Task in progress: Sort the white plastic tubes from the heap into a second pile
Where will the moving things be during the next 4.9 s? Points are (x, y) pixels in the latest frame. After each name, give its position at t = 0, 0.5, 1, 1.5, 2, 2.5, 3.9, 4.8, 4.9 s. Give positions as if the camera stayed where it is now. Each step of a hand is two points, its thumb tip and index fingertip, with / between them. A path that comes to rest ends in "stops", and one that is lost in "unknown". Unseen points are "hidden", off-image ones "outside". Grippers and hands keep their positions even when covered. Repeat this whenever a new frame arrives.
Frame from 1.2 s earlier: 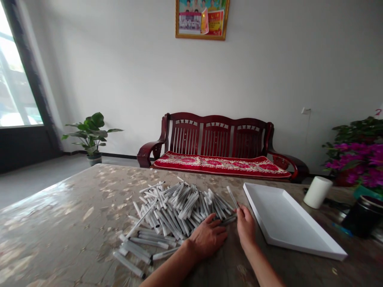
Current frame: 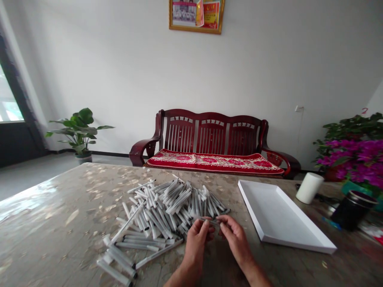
white plastic pen tube: (209, 221) (209, 219) (207, 218) (208, 220) (208, 219) (208, 220) (208, 220) (195, 214) (198, 214)
left hand: (211, 219)/(211, 221) (210, 218)/(208, 220) (209, 217)/(207, 220) (210, 216)/(207, 220) (211, 217)/(208, 220) (212, 217)/(209, 221) (211, 216)/(206, 220) (201, 211)/(197, 213) (204, 212)/(200, 214)
right hand: (220, 221)/(217, 219) (225, 216)/(225, 231) (225, 217)/(221, 221) (225, 216)/(223, 228) (223, 217)/(221, 228) (222, 218)/(221, 226) (225, 219)/(223, 224) (255, 207)/(254, 211) (256, 208)/(255, 212)

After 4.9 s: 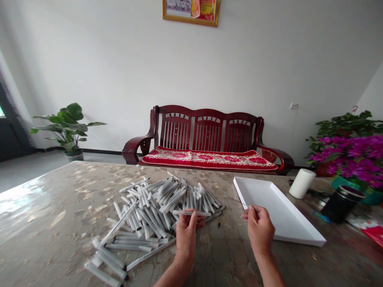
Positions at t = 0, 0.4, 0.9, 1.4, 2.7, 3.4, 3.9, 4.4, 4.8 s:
white plastic pen tube: (191, 213) (202, 221) (209, 214) (215, 229) hidden hidden hidden hidden hidden
white plastic pen tube: hidden hidden hidden (211, 217) (211, 217) (212, 217) (202, 217) stops
thin pen refill: (237, 203) (236, 208) (227, 217) hidden hidden hidden hidden hidden hidden
left hand: (197, 211)/(194, 212) (204, 214)/(205, 220) (209, 220)/(214, 223) (217, 230)/(219, 241) (214, 238)/(223, 231) (212, 242)/(217, 241) (209, 215)/(210, 217) (206, 214)/(205, 217) (206, 214)/(206, 216)
right hand: (250, 205)/(249, 209) (241, 211)/(240, 215) (228, 223)/(228, 227) (220, 212)/(219, 225) (228, 213)/(222, 208) (228, 217)/(225, 217) (216, 217)/(214, 221) (214, 218)/(215, 223) (216, 215)/(215, 218)

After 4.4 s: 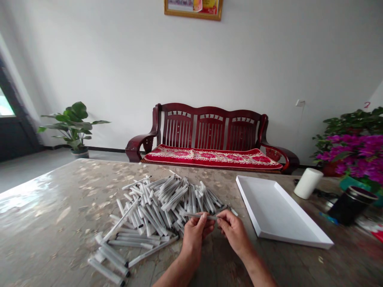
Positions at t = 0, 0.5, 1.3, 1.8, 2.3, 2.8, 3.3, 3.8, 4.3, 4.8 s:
white plastic pen tube: (205, 216) (204, 216) (204, 217) (206, 220) (199, 212) (202, 211) (219, 215) (218, 222) (219, 218) hidden
thin pen refill: hidden hidden hidden hidden (219, 220) (238, 208) hidden hidden hidden hidden
left hand: (208, 213)/(207, 216) (208, 214)/(207, 215) (208, 214)/(206, 216) (209, 213)/(209, 220) (203, 210)/(203, 214) (208, 213)/(210, 222) (217, 226)/(218, 229) (215, 228)/(221, 232) (212, 233)/(220, 219) (206, 229)/(216, 221)
right hand: (216, 217)/(217, 222) (218, 214)/(217, 217) (217, 218)/(215, 220) (222, 228)/(214, 225) (221, 218)/(221, 225) (245, 209)/(244, 213) (228, 211)/(227, 222) (233, 207)/(230, 211) (224, 219)/(219, 211) (218, 231)/(213, 229)

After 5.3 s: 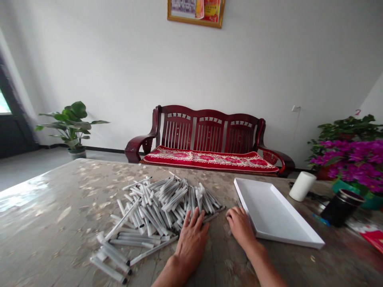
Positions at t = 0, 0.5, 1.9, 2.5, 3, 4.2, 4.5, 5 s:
white plastic pen tube: (210, 218) (210, 218) (199, 213) (198, 212) (198, 212) (200, 212) (203, 207) (201, 206)
left hand: (207, 233)/(209, 226) (196, 233)/(203, 229) (205, 210)/(207, 211) (203, 209)/(203, 210) (204, 209)/(204, 210) (206, 208)/(206, 209) (210, 202)/(208, 206) (208, 201)/(207, 205)
right hand: (229, 217)/(227, 218) (219, 206)/(219, 203) (217, 209)/(216, 220) (215, 211)/(213, 211) (217, 207)/(217, 217) (216, 208)/(214, 212) (219, 207)/(217, 207) (221, 206)/(220, 207)

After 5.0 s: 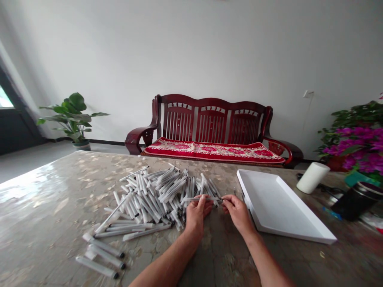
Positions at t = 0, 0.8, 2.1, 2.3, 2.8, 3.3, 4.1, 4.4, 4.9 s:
white plastic pen tube: (200, 199) (199, 197) (205, 199) (211, 197) (219, 206) (219, 206) (237, 209) stops
left hand: (207, 194)/(207, 198) (207, 194)/(206, 199) (210, 199)/(212, 203) (214, 203)/(215, 204) (222, 207)/(223, 214) (224, 204)/(224, 215) (225, 208)/(225, 198) (219, 212)/(219, 197) (221, 226)/(227, 218)
right hand: (222, 199)/(221, 200) (230, 202)/(226, 200) (232, 206)/(226, 206) (225, 204)/(222, 207) (223, 198)/(222, 206) (225, 196)/(225, 206) (236, 198)/(234, 191) (227, 207)/(222, 199) (251, 200)/(244, 192)

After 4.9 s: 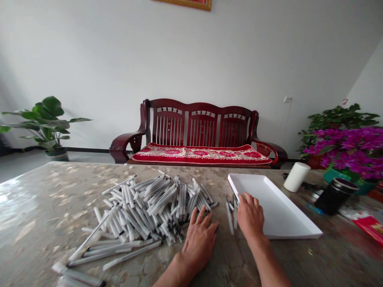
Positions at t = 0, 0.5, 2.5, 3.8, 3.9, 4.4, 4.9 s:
white plastic pen tube: hidden hidden hidden (189, 207) (189, 207) (190, 204) (199, 212)
thin pen refill: hidden hidden hidden hidden (208, 207) (225, 200) (218, 203)
left hand: (215, 234)/(220, 225) (204, 229)/(212, 224) unknown
right hand: (243, 204)/(236, 196) (247, 203)/(240, 195) (204, 200)/(206, 203) unknown

